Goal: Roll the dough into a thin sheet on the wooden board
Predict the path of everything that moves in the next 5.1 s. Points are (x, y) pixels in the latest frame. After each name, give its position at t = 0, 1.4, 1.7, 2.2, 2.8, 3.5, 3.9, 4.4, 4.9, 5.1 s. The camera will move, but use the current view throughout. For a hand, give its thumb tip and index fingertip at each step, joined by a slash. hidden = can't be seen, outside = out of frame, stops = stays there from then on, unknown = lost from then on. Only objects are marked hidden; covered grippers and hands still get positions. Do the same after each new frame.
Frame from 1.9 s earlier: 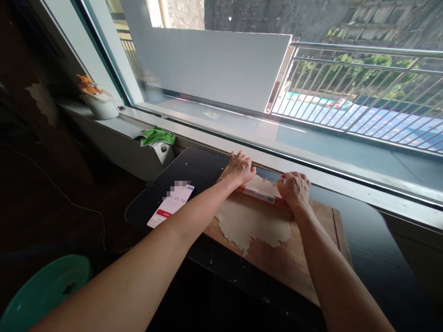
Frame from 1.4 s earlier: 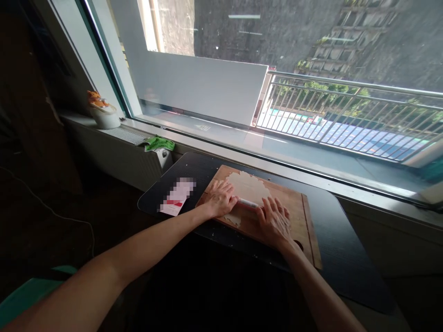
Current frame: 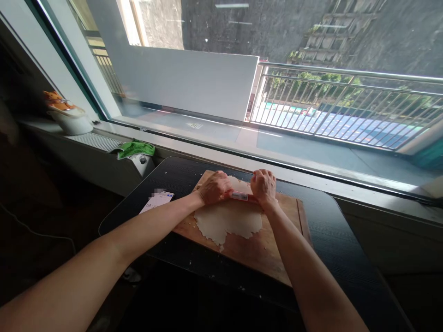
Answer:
wooden rolling pin with red and white label: (242, 196) (239, 195) (238, 201) (240, 188) (239, 190) (237, 196) (239, 186) (238, 192) (235, 203) (237, 197)
left hand: (232, 188)/(228, 191) (233, 183)/(230, 180) (229, 193)/(228, 184) (235, 167)/(231, 165) (233, 173)/(229, 169) (232, 185)/(228, 176) (236, 166)/(230, 164) (232, 175)/(229, 171) (226, 195)/(223, 181) (231, 184)/(228, 176)
right hand: (255, 175)/(252, 174) (245, 185)/(249, 182) (241, 195)/(247, 189) (243, 170)/(248, 168) (244, 176)/(249, 174) (240, 188)/(245, 184) (244, 167)/(248, 167) (242, 178)/(246, 178) (234, 203)/(242, 192) (237, 188)/(244, 184)

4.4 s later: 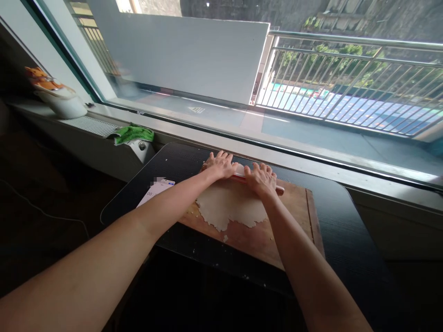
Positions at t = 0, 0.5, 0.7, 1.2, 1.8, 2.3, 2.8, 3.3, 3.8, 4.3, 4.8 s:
wooden rolling pin with red and white label: (242, 180) (240, 192) (242, 185) (246, 173) (241, 182) (256, 190) (281, 194) (285, 192) (266, 195) (260, 211) (263, 197)
sheet of pale dough: (230, 200) (230, 198) (230, 199) (231, 204) (230, 199) (230, 194) (231, 193) (237, 199) (229, 209) (226, 215) (228, 216)
left hand: (237, 162)/(233, 158) (231, 184)/(227, 169) (236, 172)/(232, 163) (241, 149)/(236, 151) (234, 168)/(230, 168) (203, 169)/(206, 169) (226, 176)/(220, 170) (221, 185)/(220, 186) (205, 186)/(207, 186) (250, 182)/(249, 173) (250, 169)/(249, 171)
right hand: (248, 166)/(251, 166) (239, 192)/(248, 180) (242, 177)/(249, 172) (250, 151)/(254, 152) (243, 173)/(250, 169) (263, 196)/(264, 190) (284, 199)/(287, 195) (285, 197)/(288, 194) (274, 205)/(271, 197) (253, 194)/(253, 188) (265, 181)/(267, 175)

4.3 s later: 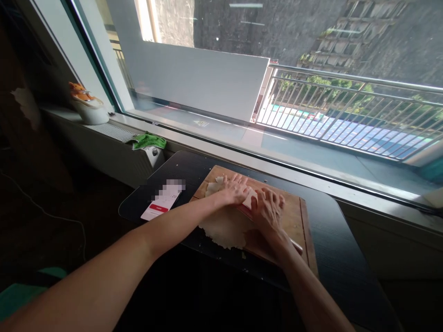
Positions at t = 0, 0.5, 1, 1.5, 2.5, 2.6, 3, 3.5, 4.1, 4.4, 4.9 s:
wooden rolling pin with red and white label: (259, 216) (261, 203) (263, 199) (262, 200) (262, 200) (263, 198) (262, 201) (262, 202) (261, 194) (260, 201) (261, 201)
left hand: (251, 189)/(249, 181) (251, 178)/(250, 180) (251, 172)/(247, 173) (253, 179)/(249, 180) (250, 181)/(251, 174) (250, 173)/(250, 167) (249, 184)/(251, 177) (249, 187)/(250, 178) (248, 173)/(248, 166) (247, 185)/(247, 179) (246, 183)/(247, 178)
right hand: (254, 199)/(253, 195) (263, 189)/(265, 184) (265, 184)/(266, 180) (265, 186)/(266, 186) (263, 186)/(264, 180) (264, 180)/(267, 175) (262, 188)/(261, 180) (260, 189)/(261, 181) (266, 176)/(268, 170) (259, 190)/(260, 182) (258, 190)/(259, 183)

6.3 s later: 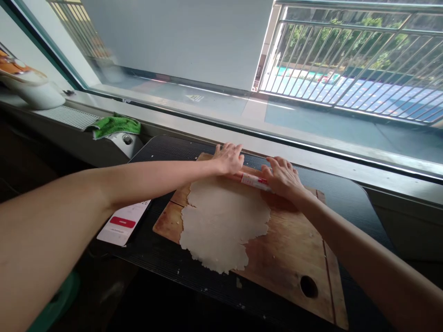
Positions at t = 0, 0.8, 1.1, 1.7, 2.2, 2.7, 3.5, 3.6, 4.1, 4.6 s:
wooden rolling pin with red and white label: (263, 184) (262, 180) (265, 190) (262, 181) (263, 183) (260, 183) (257, 188) (257, 199) stops
left hand: (242, 156)/(243, 149) (244, 148)/(244, 138) (244, 163)/(247, 155) (243, 152)/(246, 142) (242, 152)/(246, 142) (239, 157)/(240, 147) (236, 172)/(236, 160) (232, 187)/(235, 174) (234, 186)/(238, 173) (241, 191)/(248, 177)
right hand: (264, 167)/(265, 160) (264, 158)/(267, 149) (258, 175)/(257, 166) (261, 165)/(262, 158) (260, 165)/(261, 159) (258, 167)/(260, 162) (250, 180)/(256, 170) (248, 198)/(251, 180) (243, 194)/(247, 177) (249, 196)/(252, 176)

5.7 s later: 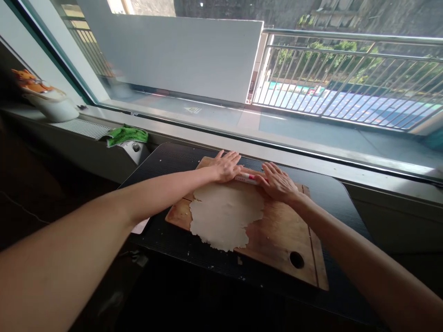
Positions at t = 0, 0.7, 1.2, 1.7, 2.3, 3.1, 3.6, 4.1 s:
wooden rolling pin with red and white label: (255, 178) (258, 188) (258, 189) (260, 186) (261, 177) (254, 202) (254, 199) (254, 196)
left hand: (241, 168)/(240, 158) (241, 181)/(241, 169) (242, 180)/(244, 169) (244, 174)/(243, 164) (245, 159)/(243, 151) (233, 194)/(234, 190) (243, 183)/(243, 171) (244, 173)/(242, 161)
right hand: (256, 177)/(259, 168) (265, 191)/(263, 179) (264, 191)/(262, 179) (264, 183)/(263, 173) (265, 167)/(267, 159) (269, 210)/(262, 198) (265, 187)/(267, 176) (267, 176)/(271, 169)

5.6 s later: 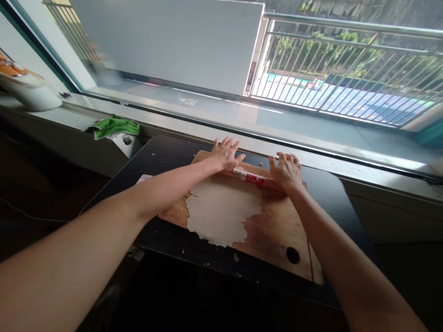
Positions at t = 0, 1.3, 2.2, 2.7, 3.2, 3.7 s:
wooden rolling pin with red and white label: (256, 180) (274, 187) (281, 187) (287, 201) (289, 194) (283, 191)
sheet of pale dough: (221, 207) hidden (229, 193) (241, 202) stops
right hand: (271, 157)/(275, 156) (293, 206)/(292, 202) (302, 210)/(298, 203) (268, 177)/(267, 171) (245, 153)/(247, 149) (245, 152)/(249, 146)

